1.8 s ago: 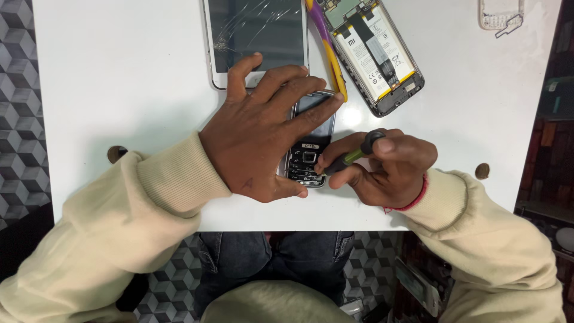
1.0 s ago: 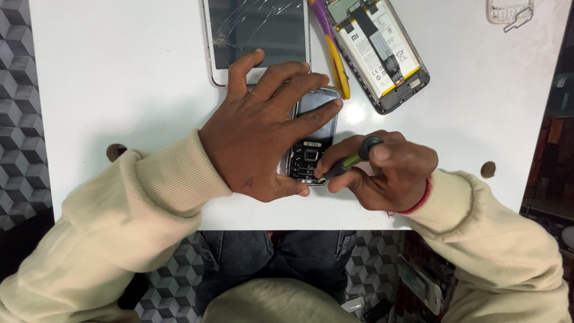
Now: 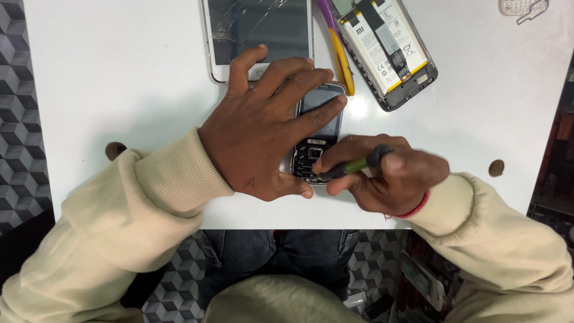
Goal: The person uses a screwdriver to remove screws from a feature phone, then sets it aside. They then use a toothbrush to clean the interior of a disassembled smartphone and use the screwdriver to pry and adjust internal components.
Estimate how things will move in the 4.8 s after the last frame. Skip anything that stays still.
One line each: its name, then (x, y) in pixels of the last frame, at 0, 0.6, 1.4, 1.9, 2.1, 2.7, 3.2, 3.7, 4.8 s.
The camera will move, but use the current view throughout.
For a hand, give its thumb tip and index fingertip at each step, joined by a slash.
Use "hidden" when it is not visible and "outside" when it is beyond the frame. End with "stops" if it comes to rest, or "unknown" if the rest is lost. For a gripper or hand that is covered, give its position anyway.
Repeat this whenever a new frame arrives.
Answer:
black and silver feature phone: (318, 135) (318, 134) (320, 135) (321, 135) (321, 135) (318, 134) (318, 137) (313, 137) (318, 147)
green and black screwdriver: (353, 166) (354, 168) (361, 163) (358, 171) (357, 172) (347, 186) (387, 130) (379, 124) (369, 92)
left hand: (302, 202)/(338, 103) (303, 200)/(337, 103) (297, 212)/(333, 104) (303, 213)/(331, 101) (305, 216)/(331, 102) (297, 195)/(336, 100) (277, 98)/(314, 80) (276, 119)/(306, 80) (319, 163)/(320, 90)
right hand: (342, 181)/(339, 174) (368, 178)/(339, 140) (349, 169)/(384, 140) (334, 186)/(366, 155) (335, 192)/(378, 157) (320, 197)/(370, 176) (349, 139)/(444, 115) (349, 146)/(419, 108) (347, 118)/(411, 39)

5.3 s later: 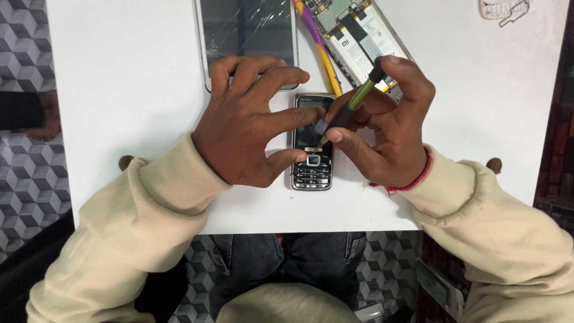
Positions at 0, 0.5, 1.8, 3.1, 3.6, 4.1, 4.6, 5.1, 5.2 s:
green and black screwdriver: (355, 100) (363, 102) (358, 129) (350, 130) (342, 150) (336, 117) (343, 130) (346, 126) (345, 124)
left hand: (313, 161)/(312, 113) (312, 161)/(312, 117) (311, 193)/(313, 118) (313, 191)/(312, 118) (306, 199)/(316, 121) (311, 191)/(303, 128) (311, 194)/(311, 125) stops
right hand: (335, 132)/(381, 64) (335, 124)/(392, 68) (336, 150)/(380, 101) (332, 154)/(366, 103) (321, 169)/(358, 130) (325, 150)/(357, 79) (324, 159)/(357, 100) (326, 151)/(365, 98) (326, 148)/(364, 93)

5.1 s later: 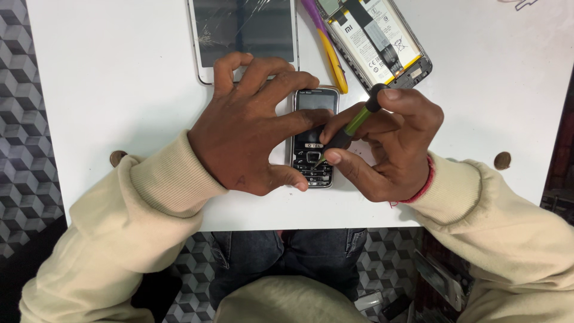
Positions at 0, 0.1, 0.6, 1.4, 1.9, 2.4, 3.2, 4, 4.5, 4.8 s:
green and black screwdriver: (354, 124) (353, 121) (351, 118) (345, 122) (370, 101) (381, 98) (376, 84) (389, 73) (373, 96) (353, 145)
left hand: (317, 193)/(318, 118) (317, 193)/(316, 120) (318, 194)/(315, 122) (315, 195)/(312, 125) (313, 203)/(322, 119) (320, 204)/(340, 95) (293, 128)/(309, 127) (281, 138)/(318, 66) (279, 133)/(321, 107) (282, 135)/(324, 105)
right hand: (332, 149)/(378, 94) (331, 146)/(376, 88) (330, 148)/(370, 86) (322, 156)/(366, 94) (341, 121)/(404, 61) (352, 117)/(431, 58) (355, 103)/(415, 40) (363, 93)/(441, 27) (347, 127)/(416, 46) (329, 169)/(377, 107)

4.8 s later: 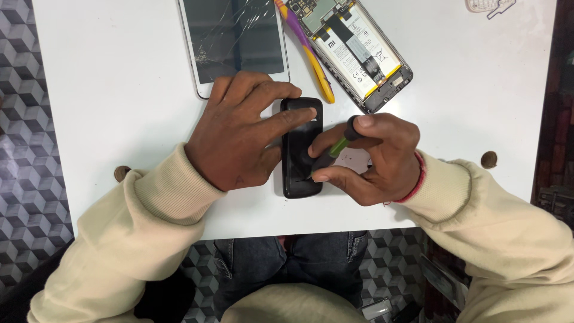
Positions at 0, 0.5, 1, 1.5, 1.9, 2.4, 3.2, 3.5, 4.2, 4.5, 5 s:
black and silver feature phone: (302, 148) (301, 149) (301, 156) (300, 150) (295, 107) (254, 98) (310, 119) (325, 113) (307, 106) (310, 112) (319, 122)
green and black screwdriver: (336, 150) (335, 155) (351, 159) (375, 122) (364, 108) (355, 112) (353, 110) (344, 125) (338, 122) (339, 130) (343, 133)
left hand: (273, 145)/(309, 115) (281, 139)/(310, 114) (294, 145)/(315, 122) (287, 129)/(314, 116) (291, 134)/(285, 121) (267, 115)/(244, 50) (319, 134)/(264, 29) (341, 130)/(301, 5) (301, 134)/(256, 19) (307, 137)/(274, 38) (307, 149)/(301, 52)
right hand: (317, 174)/(352, 113) (317, 187)/(348, 121) (402, 142)/(326, 155) (370, 132)/(436, 88) (353, 118)/(396, 80) (346, 124)/(376, 82) (327, 135)/(324, 83) (321, 129)/(313, 94) (322, 132)/(307, 97) (323, 136)/(312, 96) (327, 148)/(319, 112)

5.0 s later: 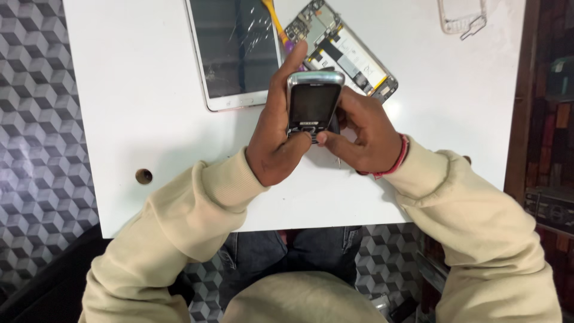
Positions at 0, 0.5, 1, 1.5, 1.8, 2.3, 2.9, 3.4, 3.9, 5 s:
green and black screwdriver: (335, 122) (337, 122) (335, 124) (335, 125) (335, 124) (334, 125) (335, 127) (336, 128) (337, 125) (346, 124)
left hand: (303, 135)/(297, 50) (307, 128)/(312, 50) (314, 129)/(305, 50) (313, 131)/(303, 49) (312, 131)/(303, 50) (315, 132)/(298, 53) (297, 136)/(300, 55) (302, 133)/(298, 56) (292, 137)/(302, 53) (292, 138)/(298, 53)
right hand: (321, 135)/(314, 103) (323, 135)/(318, 97) (321, 134)/(316, 102) (321, 135)/(315, 102) (321, 135)/(316, 100) (316, 138)/(312, 102) (320, 139)/(315, 107) (319, 139)/(314, 108) (323, 139)/(316, 108) (335, 137)/(323, 97)

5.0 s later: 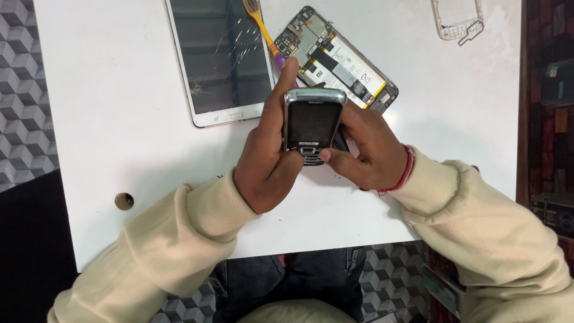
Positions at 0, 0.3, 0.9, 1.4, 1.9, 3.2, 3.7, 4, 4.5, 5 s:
black and silver feature phone: (312, 128) (310, 124) (311, 122) (312, 123) (312, 122) (312, 122) (297, 116) (290, 140) (297, 187) (295, 186)
green and black screwdriver: (340, 138) (340, 134) (341, 132) (341, 132) (341, 132) (341, 131) (341, 92) (343, 94) (368, 83) (336, 69)
left hand: (283, 156)/(284, 68) (287, 153)/(293, 71) (286, 151)/(284, 68) (285, 154)/(288, 70) (287, 152)/(285, 72) (296, 154)/(287, 75) (293, 137)/(290, 59) (285, 129)/(279, 87) (294, 164)/(319, 145) (280, 108)/(258, 56)
right hand: (328, 152)/(314, 111) (326, 145)/(314, 111) (324, 144)/(313, 112) (329, 144)/(316, 114) (329, 143)/(316, 109) (328, 143)/(318, 107) (324, 125)/(324, 68) (331, 109)/(326, 76) (353, 93)/(422, 53) (343, 92)/(334, 85)

